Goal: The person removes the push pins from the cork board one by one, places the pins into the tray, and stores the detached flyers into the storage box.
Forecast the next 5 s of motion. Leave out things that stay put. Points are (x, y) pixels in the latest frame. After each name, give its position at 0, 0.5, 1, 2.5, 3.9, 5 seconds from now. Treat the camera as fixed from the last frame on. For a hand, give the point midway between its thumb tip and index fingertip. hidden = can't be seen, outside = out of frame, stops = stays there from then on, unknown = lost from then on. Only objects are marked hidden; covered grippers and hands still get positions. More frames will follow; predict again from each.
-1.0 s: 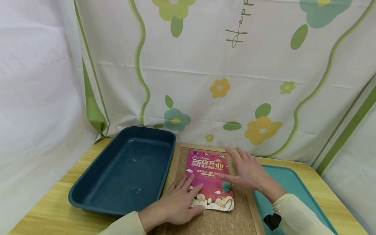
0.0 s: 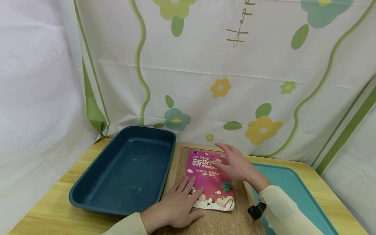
right hand: (214, 154) (206, 150) (200, 147) (195, 153) stops

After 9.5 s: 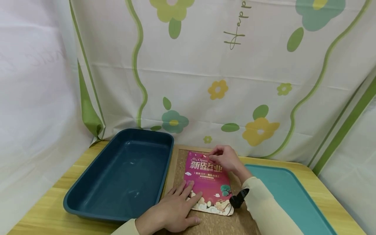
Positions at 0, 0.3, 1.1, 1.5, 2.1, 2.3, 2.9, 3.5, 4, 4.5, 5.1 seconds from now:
blue push pin: (210, 157) (220, 156) (240, 166) (248, 170) (254, 174) stops
right hand: (210, 157) (220, 158) (241, 167) (249, 172) (255, 176) (255, 177) (257, 177) stops

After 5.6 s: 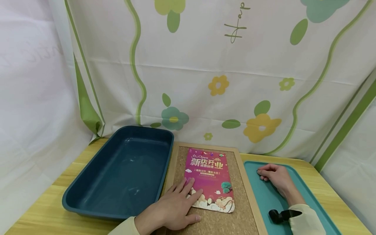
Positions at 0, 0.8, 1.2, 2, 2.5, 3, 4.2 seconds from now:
right hand: (259, 173) (259, 172) (259, 172) (258, 169) (245, 159) (221, 149) (202, 153)

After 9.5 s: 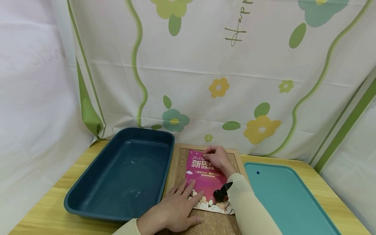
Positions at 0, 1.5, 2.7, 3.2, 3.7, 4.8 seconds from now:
red push pin: (204, 155) (225, 156) (258, 162) (262, 171) stops
right hand: (203, 155) (227, 158) (260, 164) (264, 172) stops

